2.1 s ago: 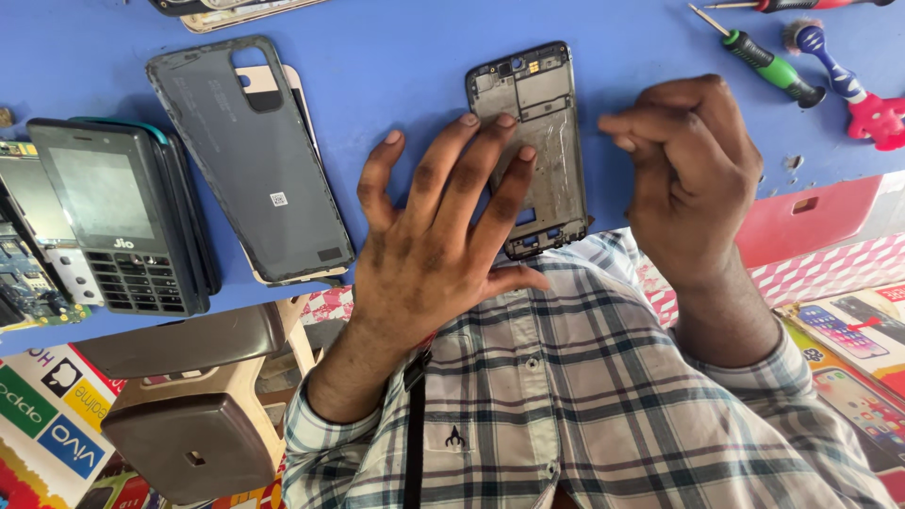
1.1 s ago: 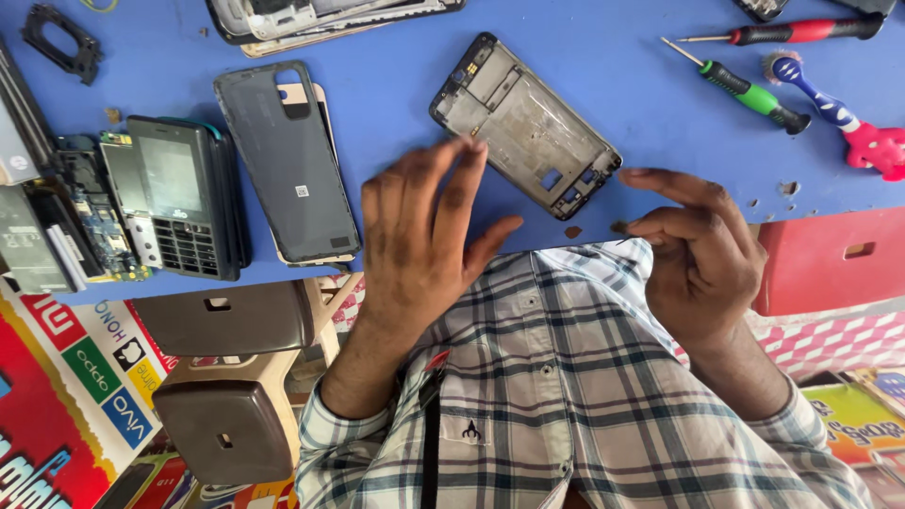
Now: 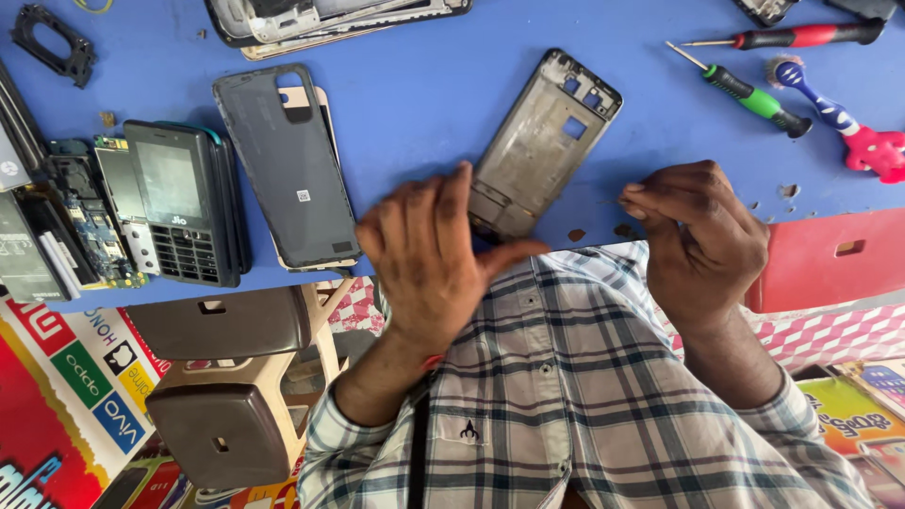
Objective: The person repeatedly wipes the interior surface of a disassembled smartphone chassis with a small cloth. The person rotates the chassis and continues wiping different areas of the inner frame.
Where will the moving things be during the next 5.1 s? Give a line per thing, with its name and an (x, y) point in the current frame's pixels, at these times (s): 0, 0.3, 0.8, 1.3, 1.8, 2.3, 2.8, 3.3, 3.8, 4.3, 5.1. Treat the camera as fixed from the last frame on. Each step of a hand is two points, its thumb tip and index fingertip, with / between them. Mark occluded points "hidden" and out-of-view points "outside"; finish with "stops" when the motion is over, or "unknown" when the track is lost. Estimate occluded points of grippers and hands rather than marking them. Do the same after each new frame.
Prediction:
gray metal smartphone chassis: (542, 147) (568, 162) (566, 153) stops
small thin metal blade: (617, 202) (592, 165) (555, 169) stops
left hand: (552, 248)/(459, 170) (572, 279)/(525, 207) (546, 264)/(531, 146) (551, 265)/(533, 149) (551, 264)/(530, 157) (549, 264)/(529, 161) (548, 263)/(528, 161) (552, 253)/(526, 158) (552, 254)/(524, 160) (557, 252)/(524, 160) (559, 248)/(524, 159)
right hand: (634, 187)/(637, 187) (617, 161)/(624, 165) (573, 166)/(575, 161) (583, 170)/(565, 161) (574, 165)/(569, 158) (586, 170)/(572, 162) stops

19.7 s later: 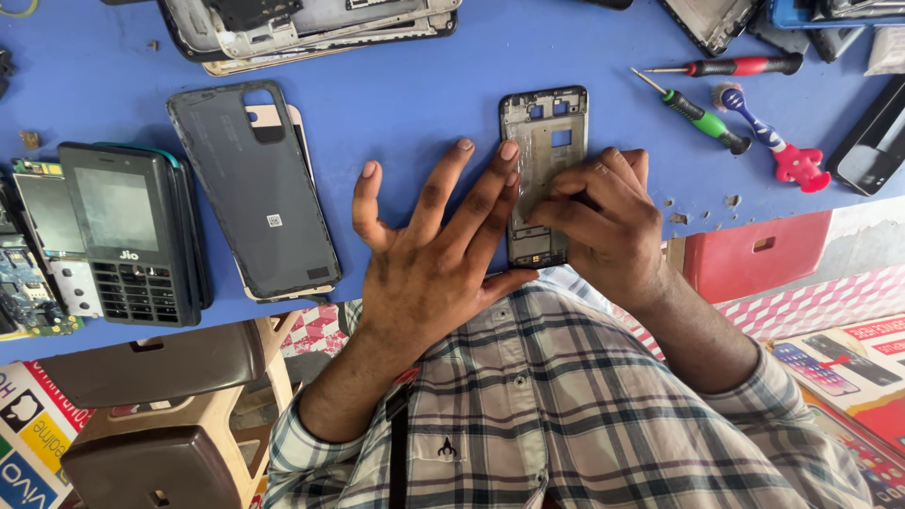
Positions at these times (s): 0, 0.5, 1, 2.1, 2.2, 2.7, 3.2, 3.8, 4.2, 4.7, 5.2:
gray metal smartphone chassis: (543, 177) (545, 176) (543, 178) (543, 180) (545, 182) (542, 180) (545, 182) (558, 176) (560, 173) stops
small thin metal blade: (526, 221) (524, 213) (528, 205) (521, 200) (525, 214) (515, 210) (562, 214) (619, 177) (621, 182) stops
left hand: (540, 269)/(499, 184) (539, 271)/(502, 181) (538, 274)/(502, 181) (542, 276)/(503, 183) (542, 277)/(503, 183) (545, 279)/(503, 182) (548, 281)/(503, 182) (537, 236)/(547, 225) (536, 226)/(540, 232) (535, 223)/(546, 214) (544, 207)/(529, 201)
right hand: (551, 216)/(537, 212) (559, 208)/(539, 207) (565, 203)/(545, 200) (572, 205)/(545, 196) (566, 206)/(539, 208) (564, 206)/(535, 205) (601, 203)/(578, 202) (649, 163)/(643, 164) (643, 170)/(646, 170) (648, 170)/(647, 174) (651, 165)/(653, 167)

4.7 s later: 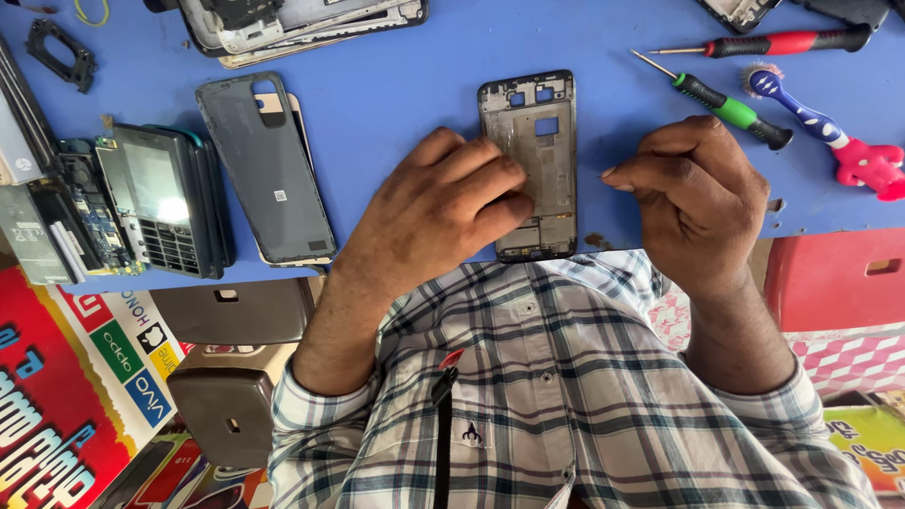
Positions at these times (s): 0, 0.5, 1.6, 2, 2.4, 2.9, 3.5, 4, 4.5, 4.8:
small thin metal blade: (597, 180) (602, 175) (604, 174) (604, 175) (613, 175) (629, 177) (633, 240) (641, 209) hidden hidden
left hand: (509, 215)/(519, 207) (512, 199)/(491, 191) (520, 189)/(504, 188) (532, 173)/(524, 177) (437, 240)/(430, 239) (493, 316)/(488, 309) (467, 233)/(461, 231) (460, 211)/(458, 194) (493, 265)/(466, 267) (524, 274)/(508, 256)
right hand: (629, 166)/(619, 169) (633, 160)/(625, 162) (642, 162)/(631, 164) (640, 166)/(631, 167) (660, 160)/(641, 166) (663, 175)/(653, 183) (644, 224)/(649, 237) (661, 204)/(661, 210) (675, 116)/(664, 139) (651, 120)/(654, 135)

